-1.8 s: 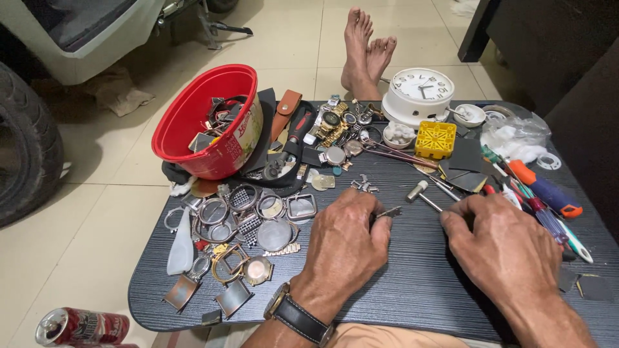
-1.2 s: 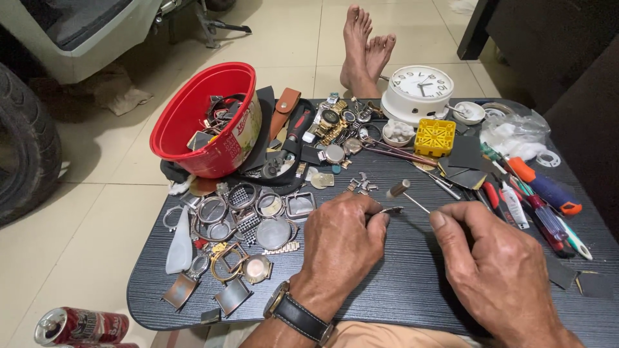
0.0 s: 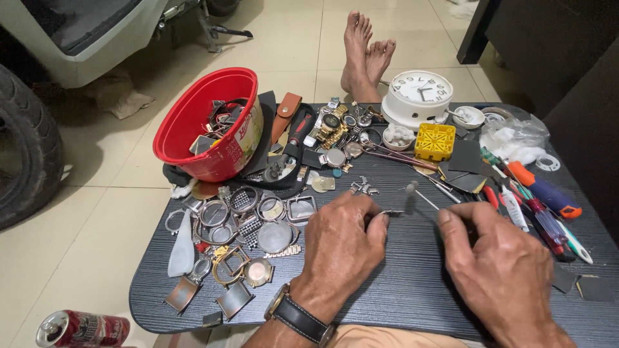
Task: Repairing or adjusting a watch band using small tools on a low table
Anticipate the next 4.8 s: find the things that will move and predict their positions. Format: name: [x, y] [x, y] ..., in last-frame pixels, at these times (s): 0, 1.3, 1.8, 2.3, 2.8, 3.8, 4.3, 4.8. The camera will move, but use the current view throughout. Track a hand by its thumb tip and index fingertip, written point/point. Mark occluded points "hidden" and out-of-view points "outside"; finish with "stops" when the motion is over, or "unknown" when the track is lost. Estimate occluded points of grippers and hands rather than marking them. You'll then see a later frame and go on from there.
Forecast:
small metal hammer: [424, 197] [485, 251] stops
metal watch band: [392, 212] [371, 194] [368, 197] [348, 205] [362, 207] [389, 211] [381, 219] [381, 209]
left hand: [380, 221]/[374, 222] [362, 197]/[369, 183] [363, 207]/[371, 186] [336, 183]/[348, 187] [353, 195]/[362, 199] [384, 219]/[382, 227] [371, 203]/[372, 210] [372, 205]/[373, 210]
right hand: [449, 215]/[460, 221] [386, 201]/[386, 182] [384, 204]/[384, 185] [388, 191]/[383, 186] [381, 197]/[380, 192] [398, 209]/[402, 202] [396, 199]/[394, 187] [388, 201]/[385, 188]

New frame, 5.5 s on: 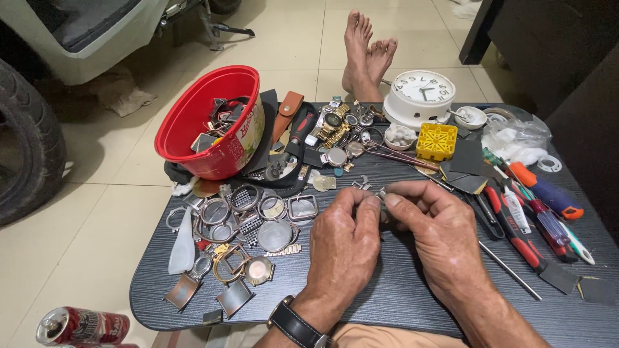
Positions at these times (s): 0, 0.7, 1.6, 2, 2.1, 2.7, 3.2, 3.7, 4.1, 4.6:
metal watch band: [383, 207] [384, 200] [364, 224] [368, 226] [368, 227] [372, 219] [375, 202] stops
left hand: [372, 204]/[375, 210] [375, 207]/[378, 212] [350, 192]/[359, 199] [355, 194]/[362, 201] [355, 194]/[362, 199] [359, 194]/[367, 199] [364, 192]/[370, 201] stops
right hand: [391, 204]/[387, 193] [393, 208]/[387, 196] [393, 207]/[395, 206] [384, 208]/[389, 214] [386, 202]/[389, 210] [396, 200]/[398, 187] [384, 202]/[372, 191] [384, 204]/[388, 181] stops

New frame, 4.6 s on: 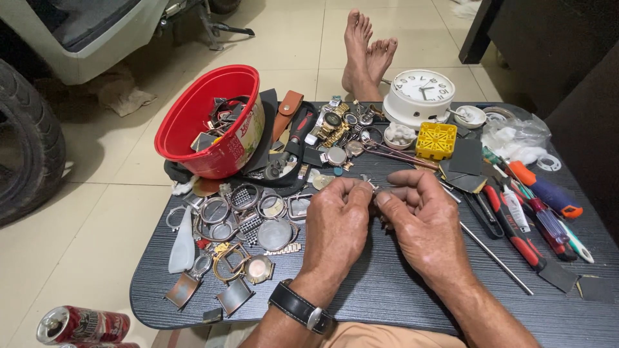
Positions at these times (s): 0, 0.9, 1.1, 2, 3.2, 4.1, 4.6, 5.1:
small metal hammer: [467, 230] [467, 230] [467, 230] [467, 230] [434, 194] [404, 208] [410, 204] [419, 198]
metal watch band: [374, 201] [374, 202] [374, 203] [372, 200] [386, 220] [378, 217] stops
left hand: [365, 188]/[369, 199] [364, 188]/[368, 198] [364, 189]/[370, 200] [366, 197]/[375, 209] [380, 227]/[379, 224] [380, 220]/[374, 222] [385, 220]/[375, 222] [385, 221]/[376, 223]
right hand: [384, 203]/[389, 182] [383, 202]/[389, 184] [383, 204]/[388, 185] [377, 213]/[372, 193] [443, 210]/[456, 208] [426, 228]/[433, 225] [430, 226]/[435, 226] [438, 220]/[442, 221]

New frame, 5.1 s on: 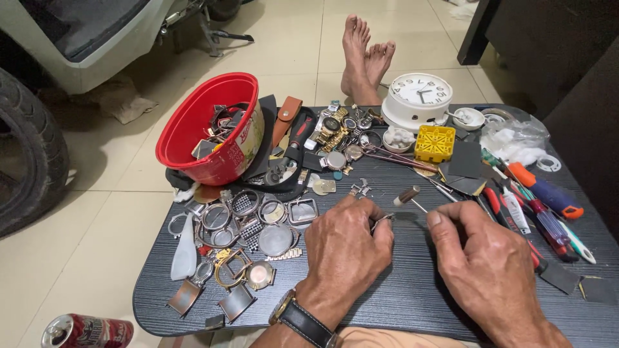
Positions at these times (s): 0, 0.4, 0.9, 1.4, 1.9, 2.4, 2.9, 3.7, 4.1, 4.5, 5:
small metal hammer: [416, 203] [412, 206] [402, 215] [407, 208] [429, 201] [481, 244] stops
left hand: [384, 225]/[375, 227] [383, 226]/[375, 227] [383, 225]/[377, 226] [384, 225]/[376, 225] [381, 221]/[381, 220] [344, 199]/[342, 200] [332, 197]/[329, 195] [368, 195]/[364, 192] [372, 192]/[366, 193] [384, 182]/[379, 178] [375, 201]/[376, 197]
right hand: [436, 223]/[440, 224] [432, 225]/[438, 225] [424, 231]/[430, 232] [429, 224]/[433, 224] [448, 212]/[457, 215] [429, 211]/[425, 200] [369, 201]/[375, 184] [387, 206]/[388, 196] [390, 206]/[390, 197] [404, 185]/[395, 194] [403, 194]/[391, 200]

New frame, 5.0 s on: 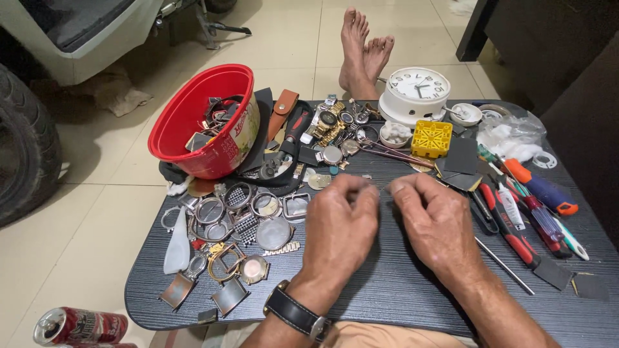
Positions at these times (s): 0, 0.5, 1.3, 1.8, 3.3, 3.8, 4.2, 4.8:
metal watch band: hidden [360, 205] [370, 209] [372, 197] [373, 195] [373, 205] stops
small silver end link: hidden hidden [373, 194] hidden hidden [388, 184] [383, 186] [377, 193]
left hand: [372, 196]/[373, 192] [351, 192]/[352, 195] [357, 198]/[362, 202] [365, 201]/[366, 207] [365, 201]/[368, 207] [362, 198]/[368, 201] [363, 199]/[369, 198] [365, 202]/[369, 205]
right hand: [399, 189]/[388, 195] [371, 200]/[375, 199] [387, 188]/[385, 173] [381, 201]/[375, 192] [381, 207]/[373, 174] [391, 196]/[386, 185] [389, 198]/[387, 184] [388, 200]/[379, 190]

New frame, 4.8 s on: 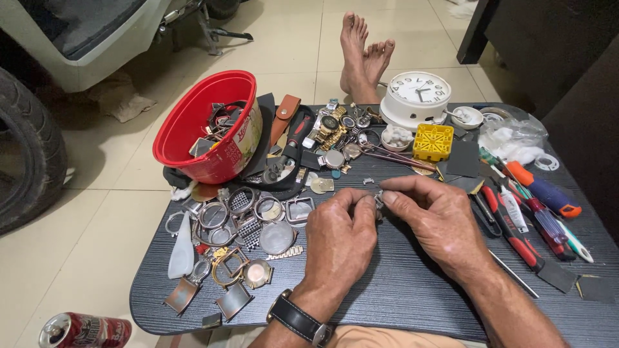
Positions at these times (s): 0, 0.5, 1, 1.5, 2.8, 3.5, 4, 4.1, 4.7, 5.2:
metal watch band: [378, 208] [379, 208] [380, 200] [379, 198] [367, 225] [369, 224] [373, 212] stops
small silver end link: [379, 195] [379, 196] hidden hidden [375, 209] [374, 209] [375, 204] [376, 203] [377, 196] [379, 196]
left hand: [368, 204]/[372, 207] [368, 204]/[374, 207] [371, 205]/[373, 206] [371, 207]/[375, 217] [349, 189]/[358, 196] [360, 193]/[364, 200] [362, 193]/[368, 202] stops
right hand: [390, 202]/[382, 192] [389, 203]/[381, 191] [388, 205]/[383, 192] [389, 205]/[384, 193] [383, 223]/[390, 219] [387, 221]/[387, 223] [389, 211]/[379, 199] [388, 211]/[390, 190] [387, 211]/[393, 192] [386, 213]/[391, 197]

